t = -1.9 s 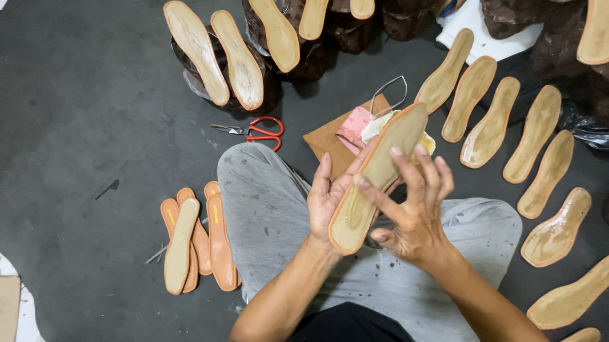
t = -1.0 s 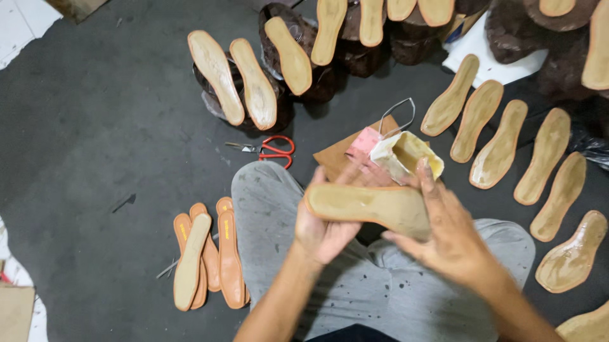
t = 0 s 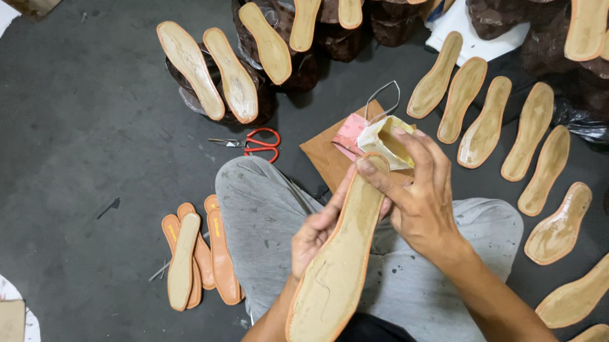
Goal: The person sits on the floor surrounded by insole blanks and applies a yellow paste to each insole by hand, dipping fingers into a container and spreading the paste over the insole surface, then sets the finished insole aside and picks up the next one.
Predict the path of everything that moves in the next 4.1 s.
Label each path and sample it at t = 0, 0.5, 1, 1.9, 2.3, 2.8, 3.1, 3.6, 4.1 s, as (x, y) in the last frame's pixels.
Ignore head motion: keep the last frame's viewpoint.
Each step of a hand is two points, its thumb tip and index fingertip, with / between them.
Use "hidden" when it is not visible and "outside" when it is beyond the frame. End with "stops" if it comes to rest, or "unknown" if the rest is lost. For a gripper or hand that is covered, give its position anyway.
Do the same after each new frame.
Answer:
tan insole with orange rim: (344, 249) (328, 225) (319, 220) (361, 198) (362, 196) (348, 204) (348, 208) (319, 196) (315, 215)
left hand: (326, 209)/(358, 165) (287, 180)/(334, 148) (296, 203)/(319, 175) (313, 181)/(360, 155) (313, 175)/(367, 154) (331, 193)/(349, 158) (336, 183)/(367, 169) (276, 177)/(302, 144) (285, 191)/(316, 167)
right hand: (385, 190)/(358, 166) (379, 232)/(333, 229) (394, 151)/(405, 149) (378, 244)/(363, 187) (362, 264)/(337, 223) (353, 284)/(328, 249) (362, 282)/(348, 251) (373, 200)/(384, 154) (398, 151)/(402, 142)

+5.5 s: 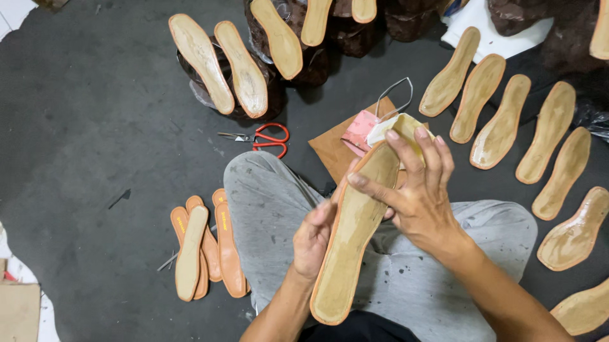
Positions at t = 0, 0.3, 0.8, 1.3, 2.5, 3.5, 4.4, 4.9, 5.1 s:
tan insole with orange rim: (354, 231) (347, 220) (348, 220) (371, 225) (215, 104) (200, 124) stops
tan insole with orange rim: (190, 253) (190, 253) (190, 253) (190, 253) (190, 253) (172, 258) (228, 195) (346, 192) (374, 190)
left hand: (327, 200)/(360, 164) (301, 179)/(353, 153) (322, 189)/(353, 173) (348, 195)/(385, 191) (234, 176)/(218, 144) (206, 220)/(191, 204) (203, 212)/(230, 174) (322, 180)/(346, 151) (336, 172)/(376, 149)
right hand: (380, 188)/(351, 176) (381, 211)/(332, 210) (390, 191)/(359, 171) (429, 182)/(448, 156) (463, 176)/(492, 155) (464, 167)/(498, 142) (402, 156)/(411, 148) (445, 204)/(409, 182) (418, 239)/(368, 192)

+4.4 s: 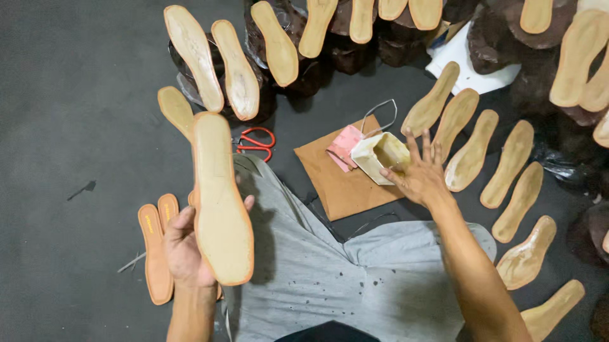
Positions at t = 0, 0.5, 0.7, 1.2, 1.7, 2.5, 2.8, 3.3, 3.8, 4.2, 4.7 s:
tan insole with orange rim: (220, 198) (335, 204) (361, 204) (367, 209) (359, 209) (324, 213) (340, 242) (342, 238) (323, 217) (305, 224) (342, 196)
left hand: (185, 213)/(216, 175) (310, 189)/(335, 163) (326, 184)/(365, 165) (321, 180)/(375, 168) (335, 186)/(372, 167) (291, 179)/(307, 146) (325, 213)/(337, 168) (305, 195)/(348, 168) (277, 174)/(327, 152) (276, 202)/(314, 186) (304, 184)/(346, 167)
right hand: (384, 173)/(391, 166) (430, 224)/(395, 200) (405, 256)/(358, 206) (370, 251)/(355, 194) (348, 284)/(326, 244) (349, 248)/(369, 186) (388, 198)/(367, 163) (366, 208)/(343, 187) (357, 246)/(313, 248) (383, 165)/(387, 160) (386, 240)/(373, 218)

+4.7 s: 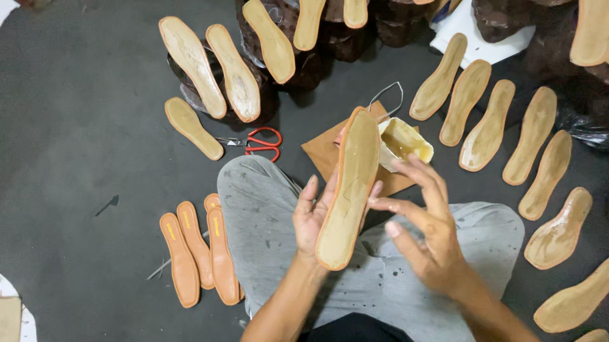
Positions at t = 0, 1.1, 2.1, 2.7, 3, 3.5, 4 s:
tan insole with orange rim: (349, 188) (353, 184) (329, 220) (349, 243) (344, 237) (335, 224) (322, 208)
left hand: (310, 179)/(351, 158) (336, 188)/(354, 147) (293, 181)/(319, 150) (333, 215)/(351, 167) (301, 192)/(346, 162) (282, 180)/(334, 147) (296, 178)/(327, 152)
right hand: (397, 228)/(381, 208) (379, 231)/(334, 236) (368, 222)/(387, 160) (393, 175)/(360, 145) (387, 186)/(343, 172) (371, 208)/(331, 197) (355, 242)/(323, 248)

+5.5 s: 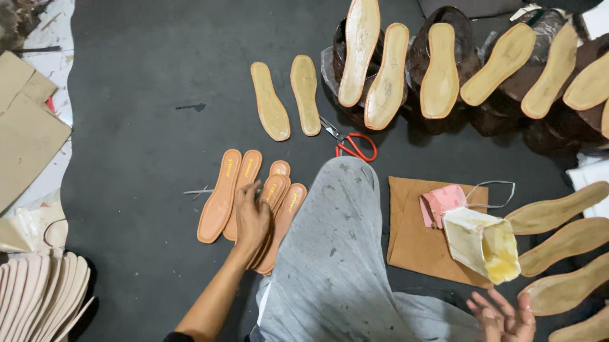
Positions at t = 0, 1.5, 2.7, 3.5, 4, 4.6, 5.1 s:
orange insole with tan underside: (267, 214) (467, 272) (458, 278) (426, 279) (482, 340) (460, 322) (385, 265)
left hand: (264, 198)/(257, 176) (422, 224)/(474, 228) (431, 247)/(470, 235) (403, 220)/(440, 222) (454, 288)/(478, 238) (412, 239)/(465, 240) (374, 212)/(405, 211)
right hand: (494, 302)/(534, 290) outside/(476, 302) outside/(390, 303) (465, 305)/(509, 271) (478, 281)/(502, 242) (464, 283)/(430, 250) (479, 285)/(481, 258)

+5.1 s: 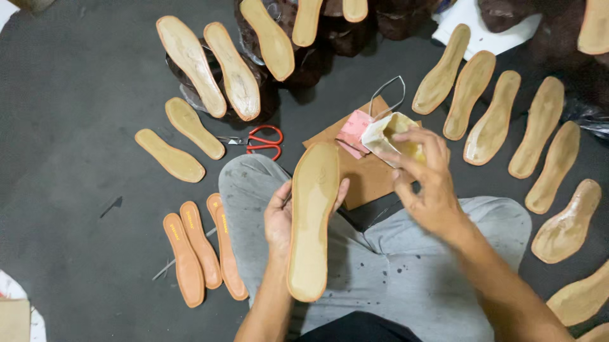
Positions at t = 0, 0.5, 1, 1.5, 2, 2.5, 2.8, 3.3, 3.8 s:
orange insole with tan underside: (312, 220) (321, 214) (364, 190) (366, 190) (360, 198) (355, 224) (336, 180) (350, 224) (352, 233)
left hand: (288, 184)/(310, 166) (293, 193)/(329, 177) (315, 176)/(363, 153) (311, 173)/(367, 153) (338, 187)/(361, 157) (318, 173)/(363, 169) (301, 181)/(298, 144) (329, 220)/(343, 158) (336, 225)/(357, 158)
right hand: (399, 179)/(383, 159) (415, 150)/(421, 151) (378, 221)/(353, 192) (387, 207)/(344, 206) (370, 246)/(330, 250) (383, 223)/(419, 139) (359, 218)/(417, 145) (405, 171)/(371, 140) (411, 164)/(362, 152)

